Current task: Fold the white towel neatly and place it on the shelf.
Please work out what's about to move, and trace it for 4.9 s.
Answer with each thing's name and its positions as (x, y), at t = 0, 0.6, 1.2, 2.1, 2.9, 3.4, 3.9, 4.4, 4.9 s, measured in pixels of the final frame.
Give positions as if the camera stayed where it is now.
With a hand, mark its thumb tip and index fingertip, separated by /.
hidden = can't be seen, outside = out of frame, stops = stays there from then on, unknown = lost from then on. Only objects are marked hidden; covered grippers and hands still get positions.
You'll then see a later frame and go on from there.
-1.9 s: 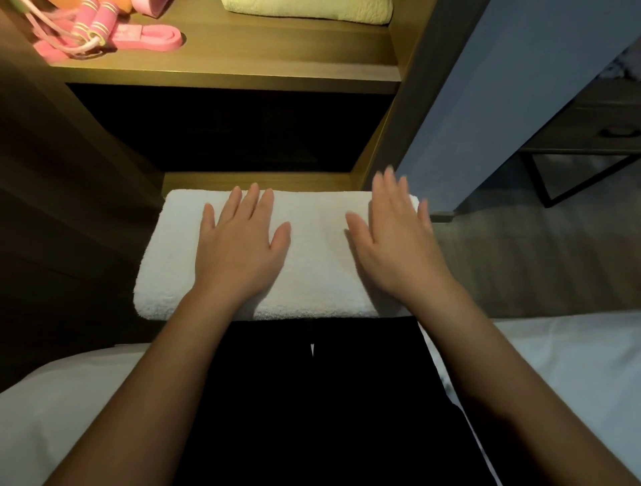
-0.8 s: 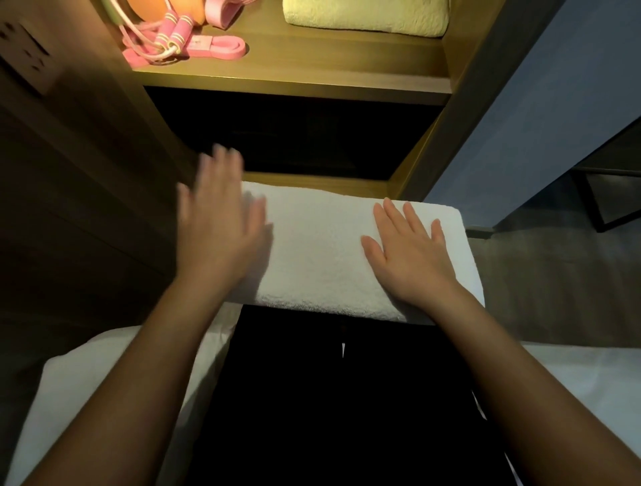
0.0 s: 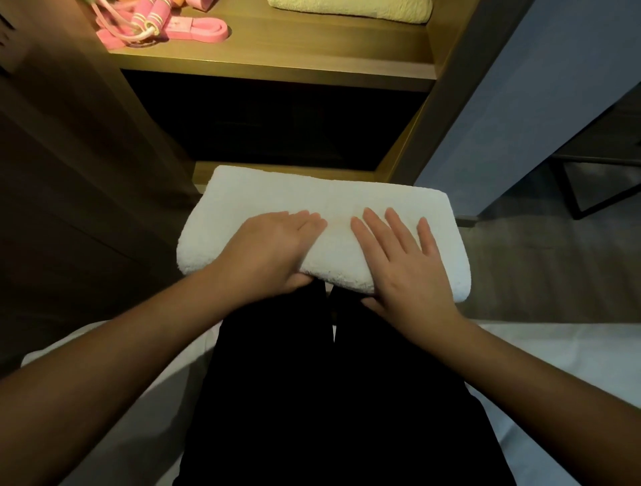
white folded towel: (325, 230) (330, 219) (319, 215) (326, 212) (338, 209) (331, 210) (324, 221) (326, 227) (335, 176)
left hand: (305, 280)/(315, 222) (336, 242)/(341, 203) (383, 252)/(379, 208) (292, 237)/(299, 210) (240, 247)/(256, 202) (284, 246)/(292, 214) (305, 256)/(307, 209) (238, 210)/(242, 241) (235, 162)/(227, 172)
right hand: (354, 301)/(359, 226) (388, 259)/(389, 219) (399, 246)/(395, 214) (343, 243)/(332, 200) (315, 235)/(311, 201) (333, 246)/(320, 210) (379, 254)/(392, 207) (426, 226)/(412, 247) (445, 186)/(458, 188)

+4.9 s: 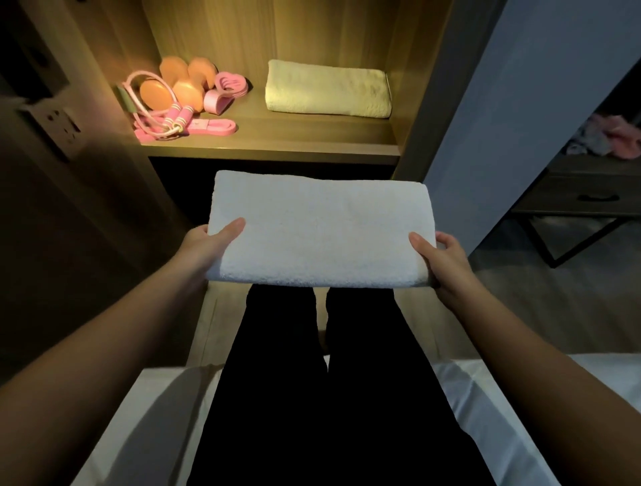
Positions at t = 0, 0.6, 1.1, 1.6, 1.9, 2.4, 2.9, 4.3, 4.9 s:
white folded towel: (322, 230) (318, 133) (323, 130) (331, 127) (328, 121) (327, 124) stops
left hand: (240, 222)/(232, 231) (257, 115)/(255, 125) (268, 113)/(260, 130) (273, 113)/(257, 105) (298, 150)/(291, 107) (305, 148)/(305, 103) (312, 146)/(313, 101) (299, 108)/(281, 89) (310, 88)/(290, 86)
right hand: (411, 234)/(425, 237) (393, 127)/(393, 134) (383, 130)/(383, 135) (384, 127)/(386, 139) (376, 152)/(390, 127) (385, 146)/(376, 113) (359, 150)/(350, 108) (351, 110)/(369, 102) (350, 94)/(372, 87)

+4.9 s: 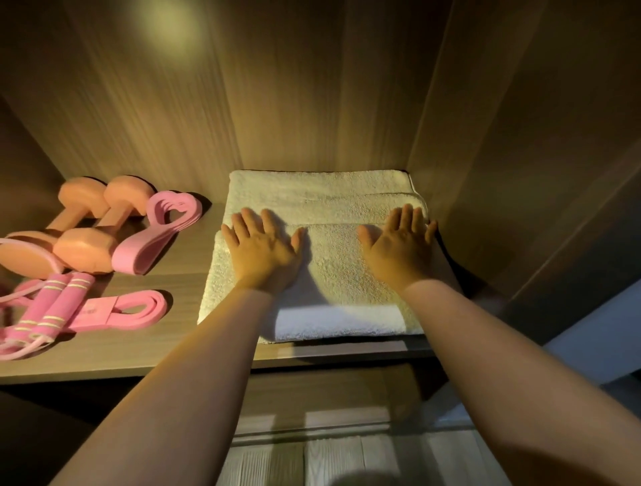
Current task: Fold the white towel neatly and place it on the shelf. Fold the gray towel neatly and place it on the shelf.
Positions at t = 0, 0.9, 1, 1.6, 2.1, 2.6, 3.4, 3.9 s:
left hand: (298, 227)/(266, 215) (312, 236)/(318, 210) (312, 234)/(318, 214) (304, 233)/(270, 224) (307, 230)/(284, 204) (315, 302)/(298, 271) (333, 375)/(305, 284) outside/(537, 335)
right hand: (364, 226)/(398, 206) (354, 232)/(345, 207) (354, 231)/(346, 211) (364, 227)/(397, 214) (361, 233)/(371, 206) (378, 301)/(377, 272) (512, 374)/(478, 304) outside/(610, 347)

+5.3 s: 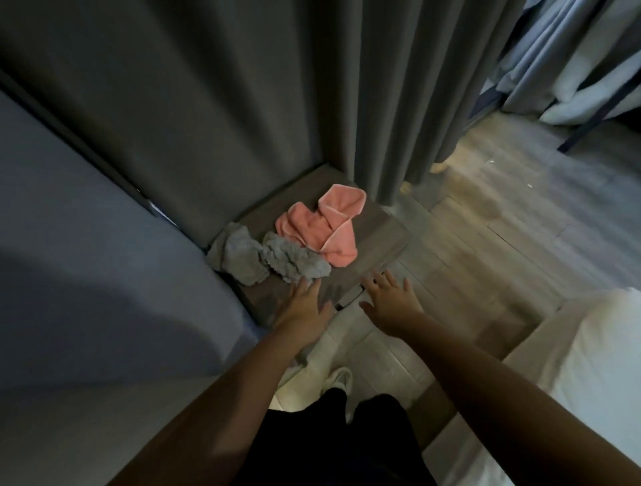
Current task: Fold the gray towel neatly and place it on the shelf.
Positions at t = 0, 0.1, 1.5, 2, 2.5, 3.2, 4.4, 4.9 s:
gray textured towel: (295, 259) (295, 259) (313, 257) (335, 267) (278, 481) outside outside outside
gray textured towel: (237, 253) (237, 253) (270, 243) (311, 258) outside outside outside outside
pink towel: (325, 224) (325, 224) hidden (356, 261) (315, 362) outside outside outside
left hand: (329, 300)/(317, 276) (326, 288)/(314, 268) (308, 261)/(293, 252) (321, 280)/(302, 256) outside/(236, 458) outside outside outside
right hand: (359, 301)/(361, 273) (355, 285)/(356, 259) unknown

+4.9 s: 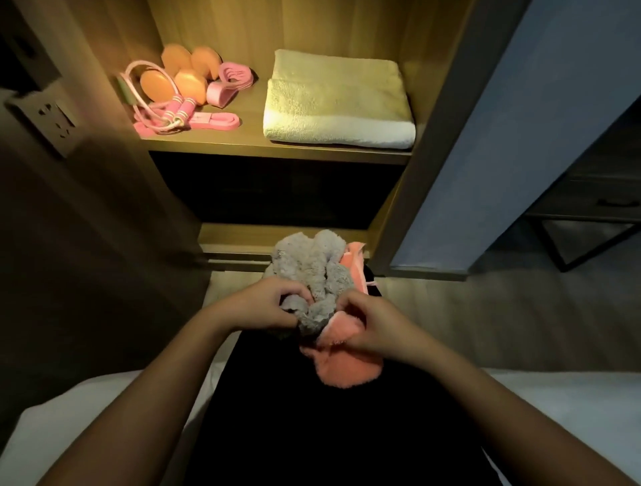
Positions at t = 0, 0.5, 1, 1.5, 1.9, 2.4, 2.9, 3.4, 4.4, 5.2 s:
gray textured towel: (322, 276) (305, 268) (306, 272) (309, 198) (324, 178) (340, 157) (337, 117) (336, 133) (336, 126) (337, 137)
gray textured towel: (290, 263) (291, 340) (286, 315) stops
pink towel: (344, 336) (328, 310) stops
left hand: (294, 323)/(314, 311) (306, 295)/(303, 307) (311, 266)/(304, 280) (305, 186)/(311, 179) (312, 128)/(302, 151) (279, 123)/(279, 126) (278, 67)/(275, 82) (286, 87)/(280, 81) (278, 111)/(264, 100) (290, 178)/(289, 182)
right hand: (337, 342)/(338, 319) (343, 303)/(339, 301) (355, 291)/(348, 293) (327, 192)/(330, 162) (360, 147)/(359, 137) (387, 103)/(384, 123) (403, 77)/(396, 99) (387, 93)/(391, 93) (392, 120)/(395, 122) (377, 184)/(381, 186)

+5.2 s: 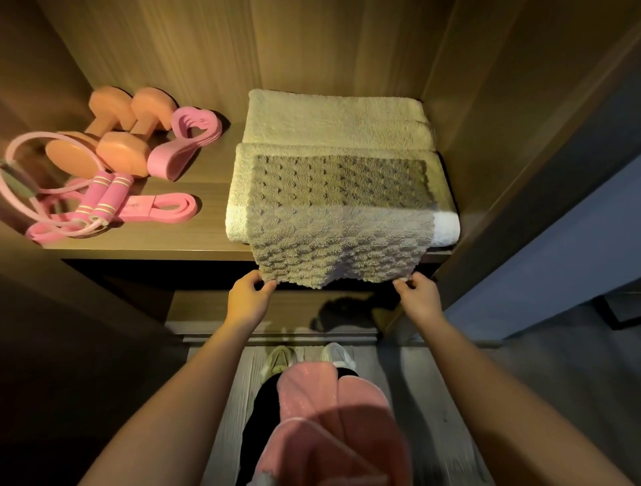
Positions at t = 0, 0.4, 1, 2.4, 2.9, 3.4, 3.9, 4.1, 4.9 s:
gray textured towel: (340, 218) (342, 237) (346, 223) (337, 189) (331, 200) (322, 241) (331, 187) stops
left hand: (274, 280)/(273, 286) (258, 312)/(259, 317) (246, 271)/(255, 256) (252, 142)/(252, 138) (186, 154)/(175, 108) (185, 167)/(195, 179) (243, 138)/(237, 146) (251, 141)/(242, 151) (309, 174)/(297, 142)
right hand: (398, 281)/(406, 291) (418, 315)/(416, 314) (450, 260)/(446, 241) (423, 149)/(423, 154) (471, 165)/(488, 140) (451, 183)/(445, 197) (417, 148)/(412, 154) (411, 154)/(409, 162) (350, 180)/(356, 153)

